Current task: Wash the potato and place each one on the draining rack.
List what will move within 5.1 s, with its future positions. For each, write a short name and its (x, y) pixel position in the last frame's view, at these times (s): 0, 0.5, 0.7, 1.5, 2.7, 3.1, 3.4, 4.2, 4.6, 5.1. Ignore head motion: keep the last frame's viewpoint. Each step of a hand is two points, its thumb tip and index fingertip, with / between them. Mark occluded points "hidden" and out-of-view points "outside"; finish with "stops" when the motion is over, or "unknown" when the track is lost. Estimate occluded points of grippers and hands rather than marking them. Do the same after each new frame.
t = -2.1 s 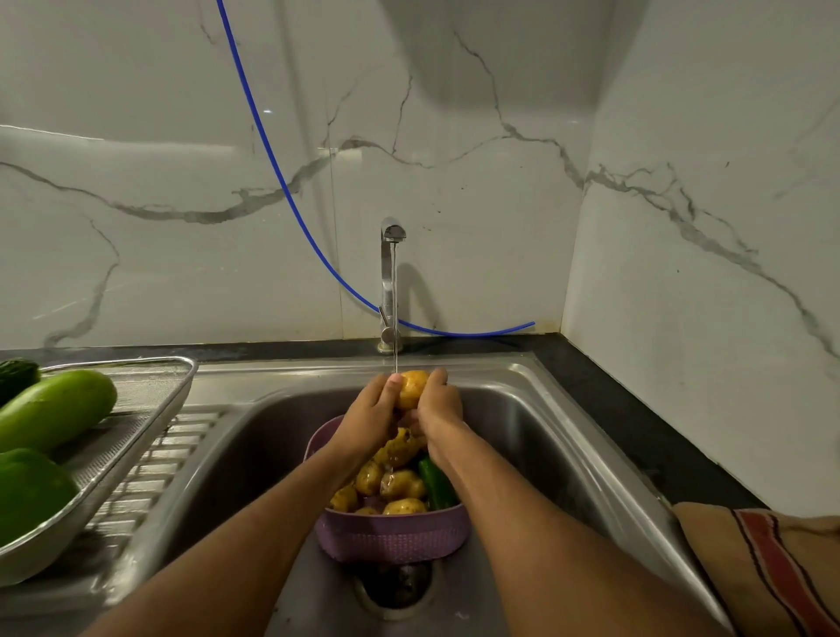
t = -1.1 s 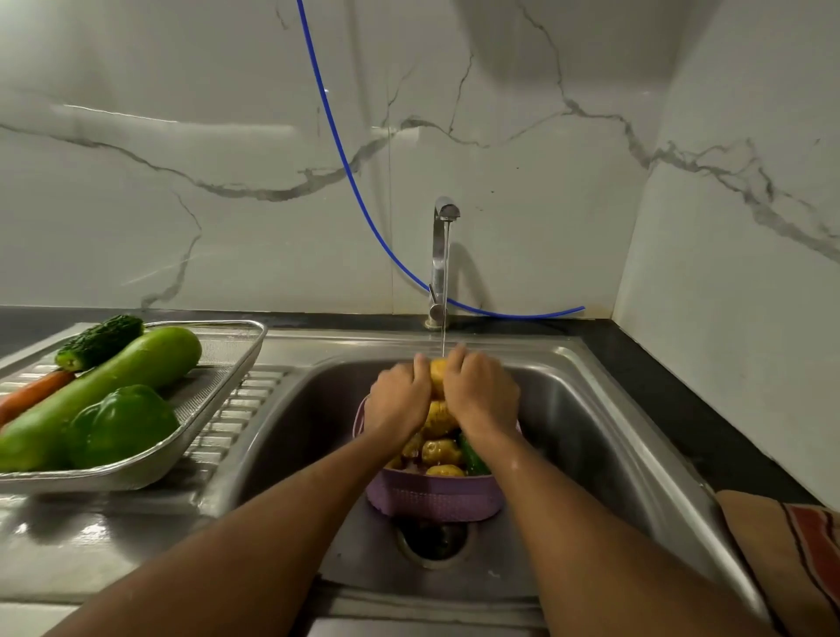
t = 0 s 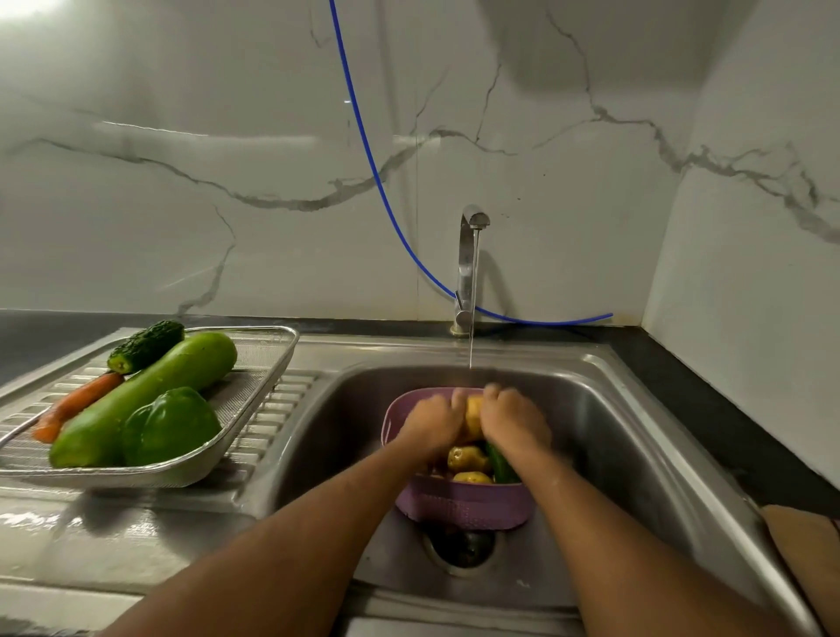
small yellow potato: (474, 414) (464, 388) (449, 397) (216, 384) (208, 405) stops
yellow potato with dark spots: (463, 427) (463, 427) (463, 427) (455, 427) (474, 419) (464, 418) (469, 388) (463, 390) (462, 389) (466, 397)
left hand: (464, 389)/(463, 424) (471, 400)/(452, 384) (452, 407)/(449, 379) (178, 386)/(220, 367) (478, 455)/(467, 417) (467, 422)/(458, 410) (474, 398)/(480, 380) (472, 404)/(470, 366) (470, 402)/(473, 384) (472, 408)/(473, 388)
right hand: (496, 379)/(489, 411) (480, 365)/(469, 373) (464, 368)/(458, 375) (458, 404)/(454, 411) (484, 407)/(483, 393) (480, 399)/(478, 386) (476, 368)/(475, 369) (470, 365)/(474, 372) (472, 360)/(472, 363) (473, 373)/(471, 372)

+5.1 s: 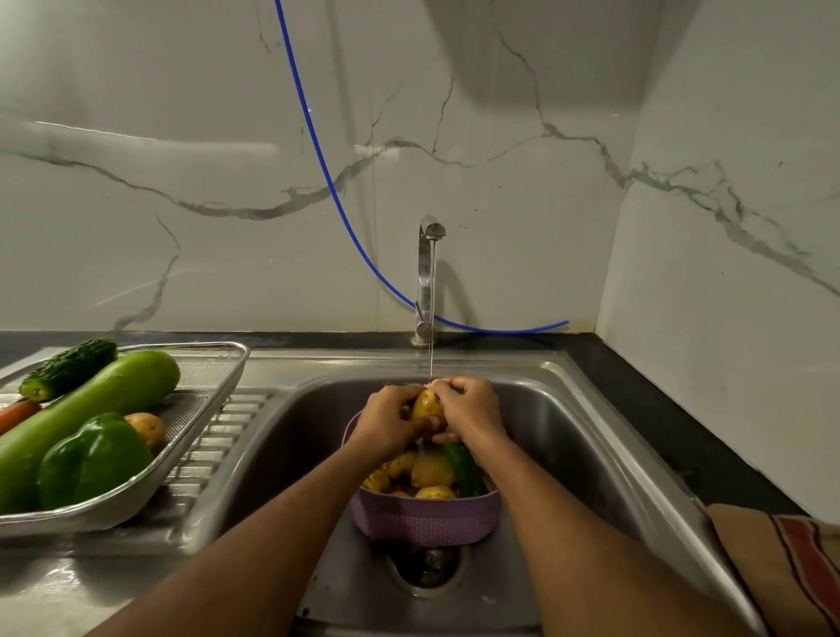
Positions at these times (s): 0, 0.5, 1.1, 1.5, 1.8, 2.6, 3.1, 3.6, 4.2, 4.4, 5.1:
yellow potato with dark spots: (428, 408) (432, 416) (432, 411) (425, 426) (432, 416) (424, 403) (419, 401) (425, 395) (422, 393) (422, 388) (431, 390)
left hand: (434, 420)/(435, 399) (440, 419)/(441, 420) (433, 402)/(436, 405) (426, 422)/(430, 415) (433, 412)/(433, 407) (425, 400)/(431, 403) (418, 397)/(419, 399) (420, 395)/(422, 390) (425, 402)/(415, 364) (426, 398)/(415, 383) (429, 401)/(432, 385)
right hand: (434, 383)/(433, 382) (441, 392)/(439, 398) (439, 385)/(436, 394) (430, 402)/(421, 402) (434, 382)/(432, 391) (430, 378)/(426, 377) (425, 388)/(423, 373) (436, 377)/(434, 366) (429, 383)/(441, 356) (432, 372)/(445, 369) (425, 375)/(438, 378)

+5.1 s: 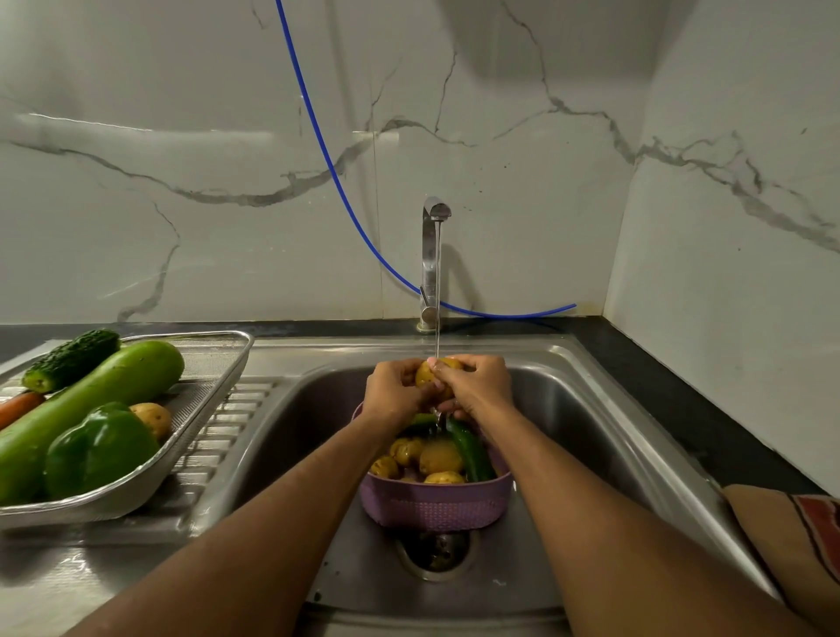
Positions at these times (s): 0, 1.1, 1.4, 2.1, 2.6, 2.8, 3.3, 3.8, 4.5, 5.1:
left hand: (436, 387)/(438, 371) (428, 395)/(427, 378) (434, 393)/(436, 376) (435, 388)/(439, 371) (425, 388)/(425, 367) (426, 380)/(425, 359) (415, 375)/(420, 365) (424, 367)/(429, 361) (419, 366)/(425, 362) (417, 364)/(424, 375)
right hand: (431, 360)/(443, 363) (441, 381)/(434, 375) (428, 369)/(444, 374) (426, 365)/(443, 371) (430, 383)/(435, 362) (433, 369)/(442, 355) (441, 365)/(433, 356) (437, 345)/(436, 349) stops

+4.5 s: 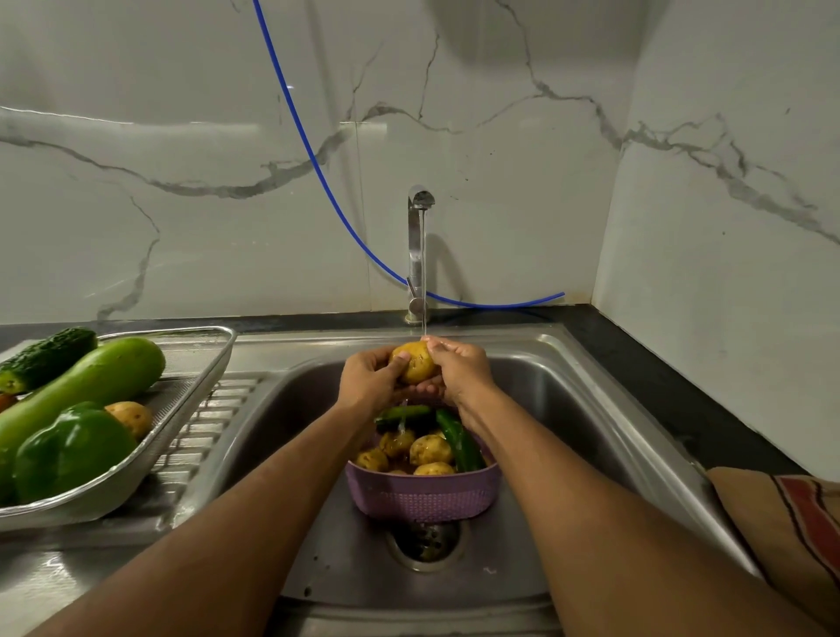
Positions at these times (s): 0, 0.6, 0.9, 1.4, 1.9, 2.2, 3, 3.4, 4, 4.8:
left hand: (406, 357)/(412, 353) (404, 355)/(411, 366) (401, 350)/(406, 365) (394, 351)/(412, 381) (397, 343)/(412, 374) (413, 346)/(416, 364) (401, 353)/(412, 364) (407, 356)/(428, 376) (408, 351)/(423, 355) (434, 382)/(419, 342)
right hand: (430, 342)/(424, 341) (430, 338)/(429, 348) (430, 342)/(425, 344) (418, 340)/(415, 351) (424, 342)/(414, 362) (432, 345)/(423, 356) (426, 349)/(421, 351) (454, 340)/(440, 355) (447, 341)/(439, 343) (441, 350)/(428, 365)

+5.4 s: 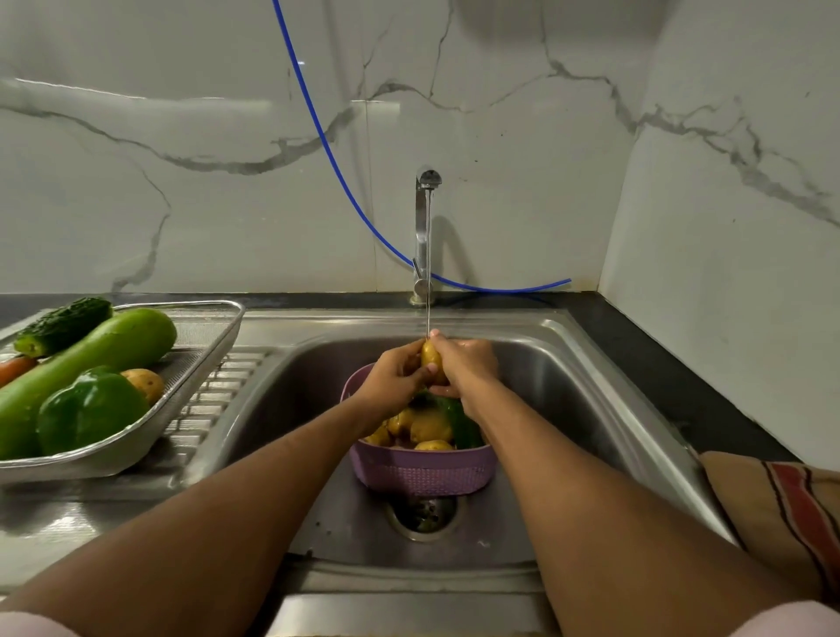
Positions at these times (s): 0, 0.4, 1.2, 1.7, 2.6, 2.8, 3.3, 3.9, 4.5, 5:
left hand: (430, 371)/(437, 346) (422, 361)/(441, 351) (429, 331)/(429, 326) (430, 328)/(435, 338) (429, 332)/(432, 338) (426, 334)/(435, 328) (414, 324)/(414, 334) (412, 334)/(429, 336) (409, 335)/(425, 337) (413, 338)/(417, 332)
right hand: (434, 331)/(440, 342) (431, 345)/(432, 340) (443, 338)/(436, 336) (437, 330)/(428, 330) (433, 330)/(423, 330) (435, 327)/(426, 325) (418, 326)/(417, 322) (421, 329)/(432, 338) stops

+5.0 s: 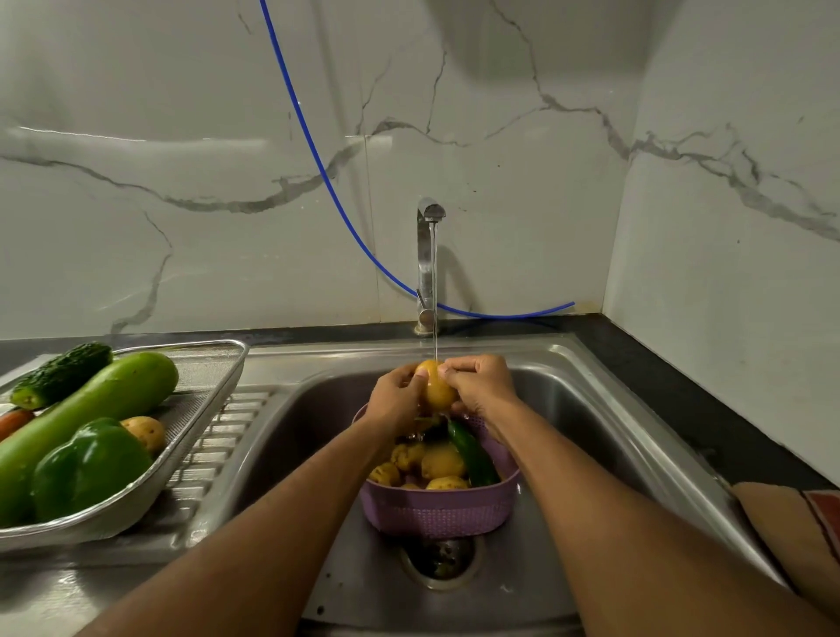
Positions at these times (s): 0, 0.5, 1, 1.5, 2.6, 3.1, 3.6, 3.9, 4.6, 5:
yellow potato with dark spots: (436, 385) (440, 391) (443, 385) (426, 373) (439, 391) (428, 377) (417, 376) (421, 372) (430, 362) (452, 360)
left hand: (421, 370)/(424, 363) (427, 375)/(430, 369) (427, 371)/(432, 366) (408, 361)/(416, 371) (437, 377)/(436, 389) (425, 364)/(451, 381) (434, 366)/(440, 385) (423, 368)/(443, 383) (406, 334)/(421, 372) unknown
right hand: (441, 370)/(441, 364) (435, 374)/(439, 378) (431, 360)/(448, 372) (438, 357)/(443, 361) (446, 364)/(438, 370) (432, 365)/(430, 357) (430, 374)/(412, 380) (429, 361)/(415, 364) (445, 337)/(446, 366) (462, 343)/(459, 373)

